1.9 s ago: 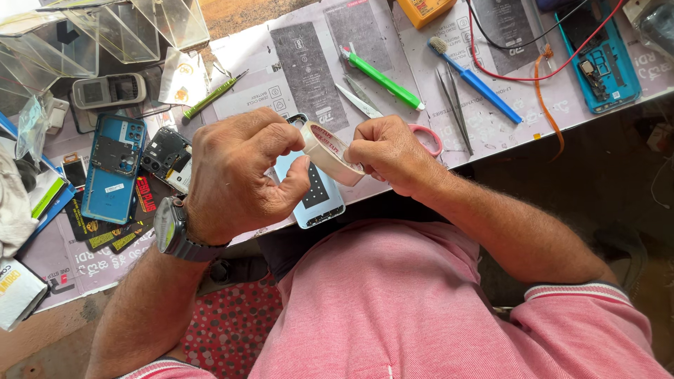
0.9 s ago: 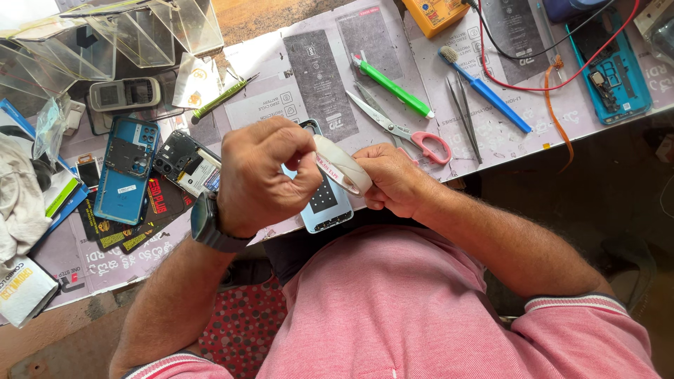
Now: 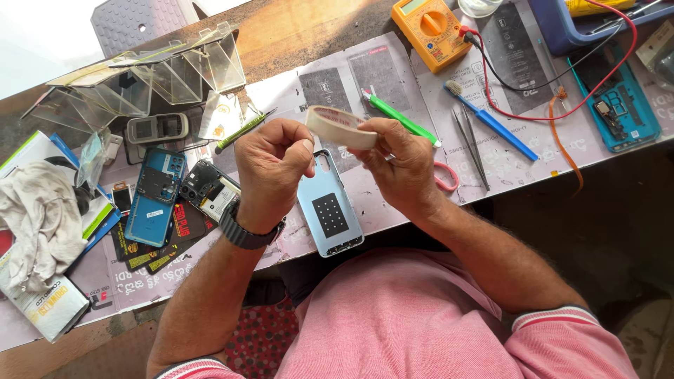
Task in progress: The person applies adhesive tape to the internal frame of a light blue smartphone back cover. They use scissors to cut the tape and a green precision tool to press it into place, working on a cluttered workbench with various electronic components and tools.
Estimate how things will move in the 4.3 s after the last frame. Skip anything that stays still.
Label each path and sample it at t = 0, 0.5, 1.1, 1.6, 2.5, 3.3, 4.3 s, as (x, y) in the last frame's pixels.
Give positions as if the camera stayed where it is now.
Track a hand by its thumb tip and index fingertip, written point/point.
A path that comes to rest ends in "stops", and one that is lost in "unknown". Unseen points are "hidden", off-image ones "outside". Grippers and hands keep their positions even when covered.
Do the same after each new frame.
roll of clear adhesive tape: (341, 127) (343, 130) (343, 130) (340, 128) (340, 134) (342, 115) (332, 83)
pink-handled scissors: (440, 173) (440, 173) (440, 173) (440, 173) (440, 173) (440, 173) (374, 186)
left hand: (308, 144)/(312, 145) (280, 129)/(280, 126) (292, 124)/(296, 136) (281, 112)/(280, 112) (302, 138)/(306, 143) (302, 114)/(314, 116) (292, 89)/(303, 93)
right hand: (351, 148)/(362, 129) (353, 154)/(362, 136) (351, 152)/(362, 135) (347, 155)/(360, 138) (353, 161)/(365, 141) (395, 163)/(408, 142) (380, 201)/(356, 185)

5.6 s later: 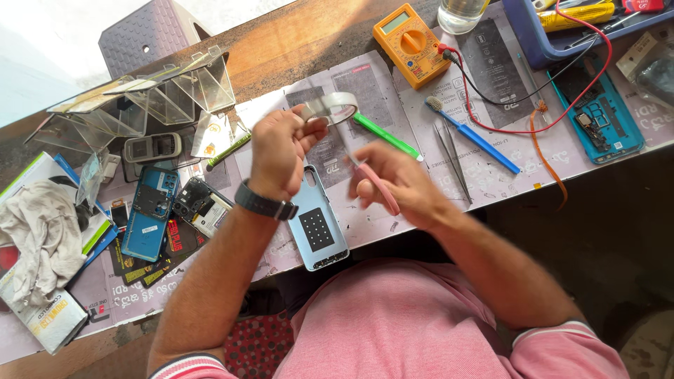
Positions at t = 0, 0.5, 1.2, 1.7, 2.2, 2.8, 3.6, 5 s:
roll of clear adhesive tape: (329, 109) (295, 76) (324, 114) stops
pink-handled scissors: (363, 171) (366, 86) (375, 117) stops
light blue phone back cover: (314, 219) (314, 219) (314, 219) (314, 219) (314, 219) (301, 227) (304, 220) (304, 215)
left hand: (295, 116)/(307, 108) (262, 85)/(268, 85) (280, 164)/(305, 143) (285, 172)/(318, 148) (281, 178)/(288, 161) (294, 249)/(281, 235) (256, 188)/(295, 157) (275, 185)/(303, 159)
right hand: (359, 175)/(346, 153) (375, 105)/(388, 107) (301, 167)/(294, 147) (301, 172)/(297, 166) (313, 170)/(312, 162) (308, 191)/(307, 166) (315, 172)/(320, 139) (325, 194)/(331, 197)

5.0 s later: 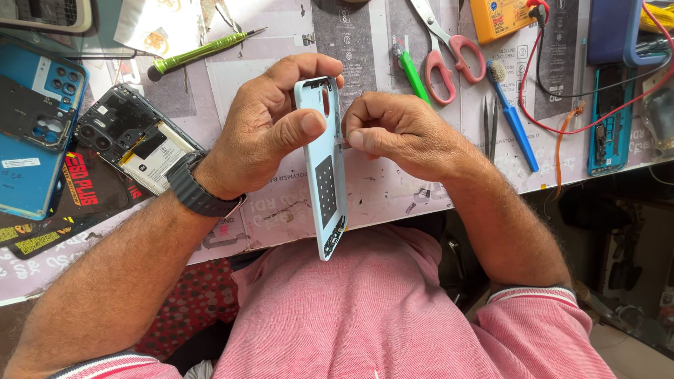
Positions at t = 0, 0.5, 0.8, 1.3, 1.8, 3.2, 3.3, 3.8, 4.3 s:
light blue phone back cover: (322, 166) (323, 167) (326, 166) (331, 165) (339, 163) (330, 161) (328, 163) (336, 157) (322, 158)
metal tweezers: (490, 131) (490, 131) (490, 131) (490, 131) (490, 131) (490, 131) (490, 131) (490, 131) (471, 161)
left hand: (316, 124)/(337, 69) (320, 131)/(339, 71) (323, 136)/(341, 71) (331, 144)/(337, 78) (339, 150)/(336, 77) (332, 124)/(332, 73) (331, 124)/(333, 78) (334, 118)/(336, 76) (323, 118)/(324, 76)
right hand: (354, 137)/(355, 141) (349, 138)/(352, 141) (350, 139)/(353, 139) (350, 135)/(356, 135) (351, 132)/(362, 133) (467, 91)/(476, 76) (473, 88)/(480, 73) (510, 128)/(523, 112) (481, 159)/(476, 145)

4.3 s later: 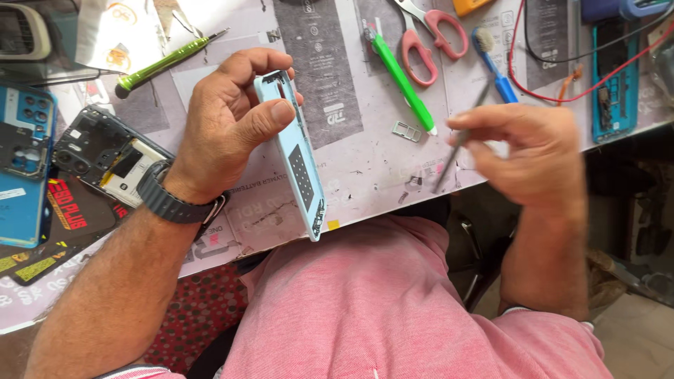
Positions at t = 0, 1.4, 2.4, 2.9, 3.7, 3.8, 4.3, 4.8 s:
light blue phone back cover: (293, 155) (281, 177) stops
metal tweezers: (461, 138) (334, 141) (336, 142) (340, 141) stops
left hand: (287, 113)/(291, 64) (276, 113)/(273, 107) (275, 115)/(272, 111) stops
right hand: (472, 136)/(465, 121) (321, 167)/(322, 155) stops

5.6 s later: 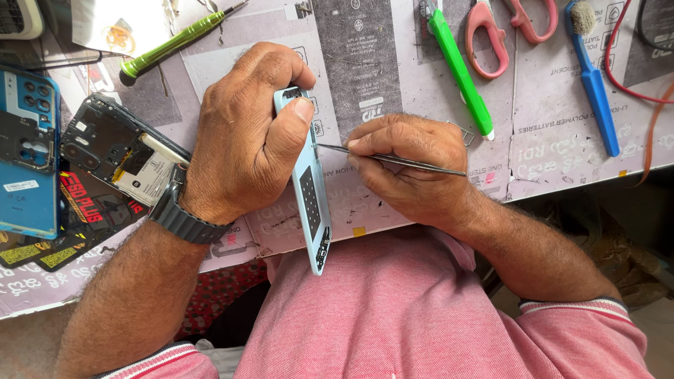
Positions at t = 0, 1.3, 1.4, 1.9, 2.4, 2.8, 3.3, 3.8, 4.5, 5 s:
metal tweezers: (393, 160) (387, 163) (387, 164) (389, 164) (377, 153) (359, 177) (432, 208) (382, 174) stops
right hand: (354, 156)/(359, 147) (350, 163)/(354, 154) (350, 163)/(355, 153) (352, 163)/(356, 152) (374, 175)/(363, 121) (381, 196)/(349, 161) (411, 225)/(389, 188) (373, 180)/(353, 166) (356, 169)/(346, 155) (356, 170)/(345, 156)

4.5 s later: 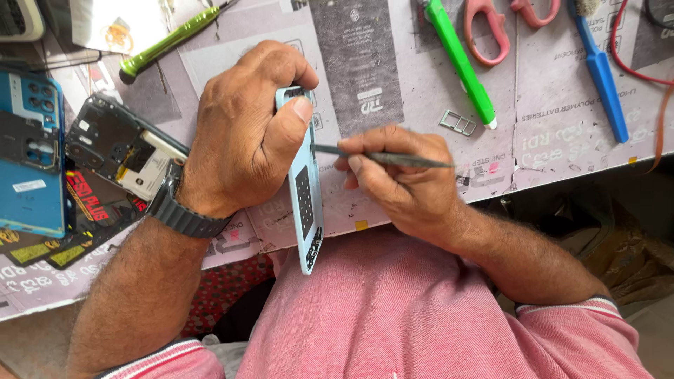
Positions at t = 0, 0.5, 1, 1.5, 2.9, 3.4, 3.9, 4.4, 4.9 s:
light blue phone back cover: (302, 179) (305, 179) (303, 180) (304, 179) (332, 143) (330, 148) (331, 157) (297, 171) (298, 177)
metal tweezers: (383, 157) (382, 159) (380, 160) (380, 158) (413, 132) (403, 141) (413, 128) (424, 156) (395, 159)
left hand: (302, 104)/(302, 88) (302, 101)/(302, 87) (303, 101)/(305, 84) (303, 99)/(305, 83) (303, 95)/(299, 31) (342, 124)/(328, 38) (319, 108)/(315, 49) (260, 100)/(274, 65) (267, 99)/(265, 76)
right hand: (357, 159)/(347, 144) (358, 160)/(346, 146) (353, 162)/(343, 148) (353, 160)/(342, 147) (369, 163)/(367, 142) (360, 173)/(359, 151) (369, 157)/(362, 140) (402, 155)/(382, 142) (364, 155)/(363, 146)

